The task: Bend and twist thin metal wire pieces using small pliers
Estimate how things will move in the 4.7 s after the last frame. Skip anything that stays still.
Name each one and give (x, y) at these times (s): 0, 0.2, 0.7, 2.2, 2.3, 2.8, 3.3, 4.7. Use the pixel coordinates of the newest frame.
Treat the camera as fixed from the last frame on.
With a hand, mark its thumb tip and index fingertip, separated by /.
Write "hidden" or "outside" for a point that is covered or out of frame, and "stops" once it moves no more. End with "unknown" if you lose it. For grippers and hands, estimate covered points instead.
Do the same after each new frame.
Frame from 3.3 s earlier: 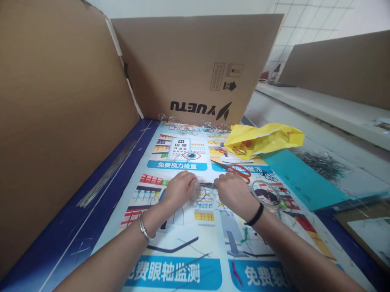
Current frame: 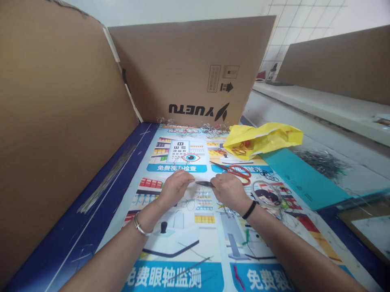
left hand: (190, 180)/(195, 182) (190, 179)/(194, 181) (191, 179)/(194, 180) (189, 177)/(191, 177) (188, 177)/(191, 177) (186, 176)/(190, 175) (183, 177)/(188, 173) (180, 183)/(185, 180)
right hand: (215, 186)/(215, 187) (216, 184)/(216, 185) (216, 185)/(215, 187) (211, 183)/(212, 181) (211, 183)/(210, 178) (216, 185)/(209, 182) (215, 185)/(208, 181) (210, 183)/(209, 179)

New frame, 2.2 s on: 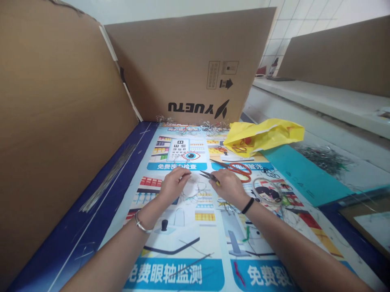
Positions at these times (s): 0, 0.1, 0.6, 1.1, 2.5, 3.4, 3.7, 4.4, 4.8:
small pliers: (211, 177) (210, 178) (210, 184) (207, 181) (210, 176) (210, 177) (211, 176) (215, 169) (213, 173)
left hand: (189, 176)/(191, 175) (188, 175)/(191, 175) (186, 175)/(190, 173) (183, 175)/(188, 172) (180, 181)/(185, 178) (154, 200)/(154, 206) (160, 192)/(160, 195) (203, 175)/(203, 177) (197, 164)/(196, 170)

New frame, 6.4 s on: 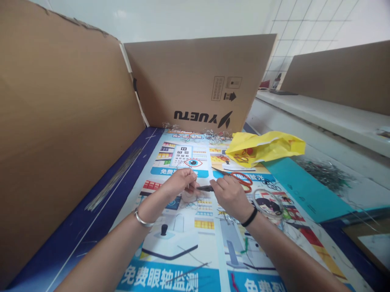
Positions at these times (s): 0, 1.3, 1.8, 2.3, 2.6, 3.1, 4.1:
left hand: (199, 176)/(196, 180) (200, 181)/(197, 187) (202, 181)/(198, 189) (200, 180)/(197, 185) (199, 182)/(198, 188) (197, 180)/(196, 183) (186, 192)/(185, 197)
right hand: (214, 186)/(211, 183) (211, 188)/(209, 187) (210, 189)/(208, 189) (211, 190)/(208, 190) (212, 196)/(210, 199) (209, 196)/(210, 198) (212, 187)/(215, 191)

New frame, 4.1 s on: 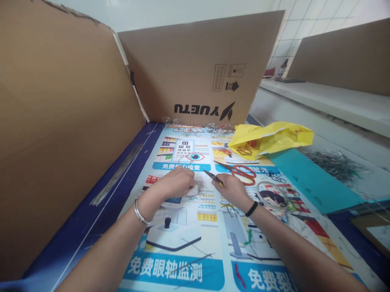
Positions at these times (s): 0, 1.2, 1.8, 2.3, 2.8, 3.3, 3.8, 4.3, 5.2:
left hand: (189, 186)/(188, 191) (194, 176)/(195, 178) (197, 175)/(193, 180) (199, 176)/(194, 177) (199, 178)/(196, 176) (195, 181)/(196, 178) (195, 181)/(195, 177) stops

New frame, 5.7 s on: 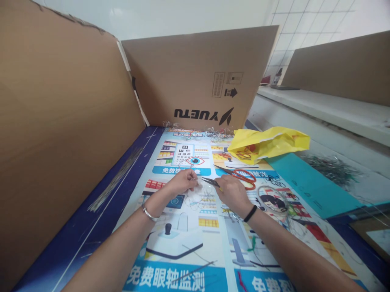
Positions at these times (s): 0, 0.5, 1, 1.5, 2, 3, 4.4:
small pliers: (211, 182) (210, 183) (206, 187) (205, 188) (206, 190) (206, 190) (204, 193)
thin looped wire piece: (196, 190) (196, 191) (195, 195) (194, 196) (194, 197) (195, 198) (194, 201)
left hand: (198, 185)/(197, 180) (197, 185)/(196, 180) (197, 187)/(197, 182) (197, 188)/(196, 182) (197, 188)/(196, 183) (197, 190)/(197, 183) (194, 192)/(196, 186)

